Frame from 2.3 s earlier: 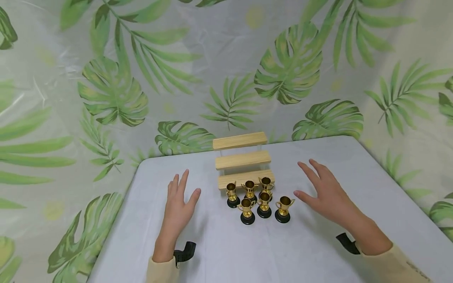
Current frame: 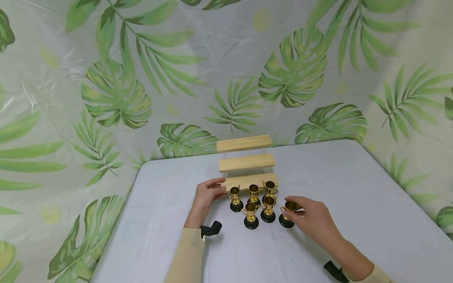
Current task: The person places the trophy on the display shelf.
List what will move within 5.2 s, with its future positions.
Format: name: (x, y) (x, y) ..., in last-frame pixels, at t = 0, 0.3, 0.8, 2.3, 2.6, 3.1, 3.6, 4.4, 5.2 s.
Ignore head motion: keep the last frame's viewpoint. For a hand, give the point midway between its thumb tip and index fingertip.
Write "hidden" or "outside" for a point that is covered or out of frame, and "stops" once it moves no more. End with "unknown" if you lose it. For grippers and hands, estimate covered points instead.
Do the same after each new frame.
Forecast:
small gold trophy with black base: (288, 214) (289, 215) (288, 215) (295, 198) (293, 191) (285, 182) (275, 169) (258, 143) (238, 125)
right hand: (286, 206) (287, 207) (285, 206) (291, 190) (290, 184) (283, 174) (272, 162) (256, 136) (233, 118)

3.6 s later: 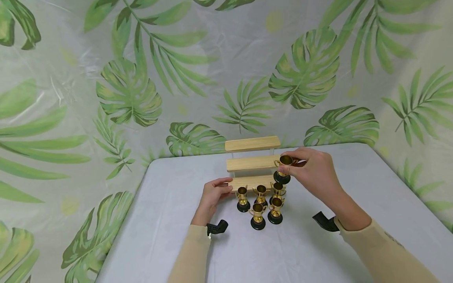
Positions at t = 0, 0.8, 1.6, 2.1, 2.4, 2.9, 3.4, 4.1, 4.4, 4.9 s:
small gold trophy with black base: (284, 170) (267, 143) (248, 125) (238, 123) (233, 124) (232, 129) (233, 134) stops
right hand: (281, 163) (265, 137) (243, 118) (233, 115) (229, 116) (229, 120) (230, 125) (231, 125) (231, 125) (233, 122)

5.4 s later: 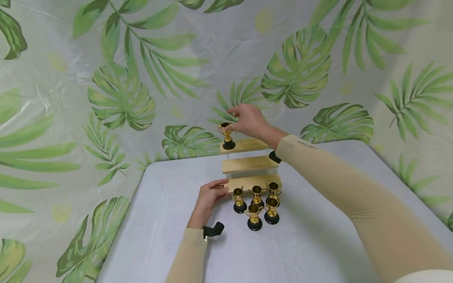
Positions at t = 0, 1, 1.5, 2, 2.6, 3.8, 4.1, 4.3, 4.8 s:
right hand: (230, 121) (250, 133) (256, 152) (261, 173) (266, 191) (269, 205) stops

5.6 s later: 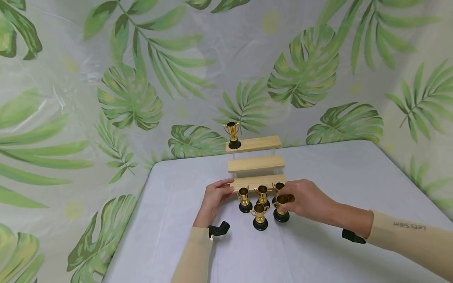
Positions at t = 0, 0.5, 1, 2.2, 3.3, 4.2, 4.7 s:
small gold trophy with black base: (282, 209) (282, 206) (280, 198) (266, 169) (255, 138) (253, 130) (251, 134)
right hand: (280, 204) (281, 201) (280, 193) (267, 164) (254, 132) (251, 124) (249, 129)

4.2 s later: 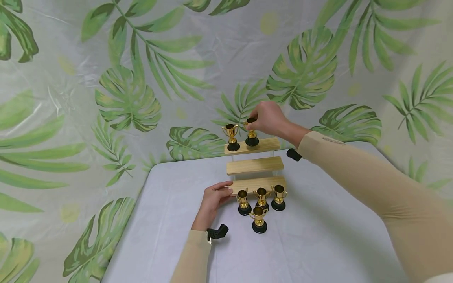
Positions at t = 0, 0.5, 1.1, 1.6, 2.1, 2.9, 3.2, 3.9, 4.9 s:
right hand: (250, 126) (248, 131) (247, 130) (247, 128) (248, 124) (265, 124) (273, 129) (280, 151) (279, 183)

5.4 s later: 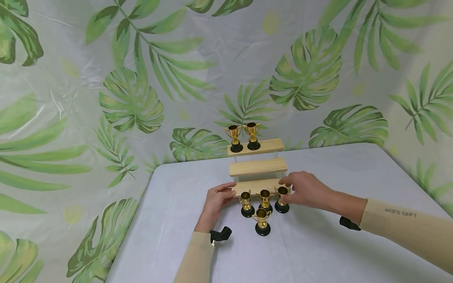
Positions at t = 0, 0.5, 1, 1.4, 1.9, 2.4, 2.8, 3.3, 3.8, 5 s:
small gold trophy with black base: (282, 200) (282, 200) (282, 199) (282, 200) (282, 200) (286, 199) (289, 196) (295, 193) (294, 189) (291, 174)
right hand: (282, 192) (280, 192) (279, 196) (279, 195) (279, 194) (284, 193) (288, 189) (293, 186) (292, 182) (290, 168)

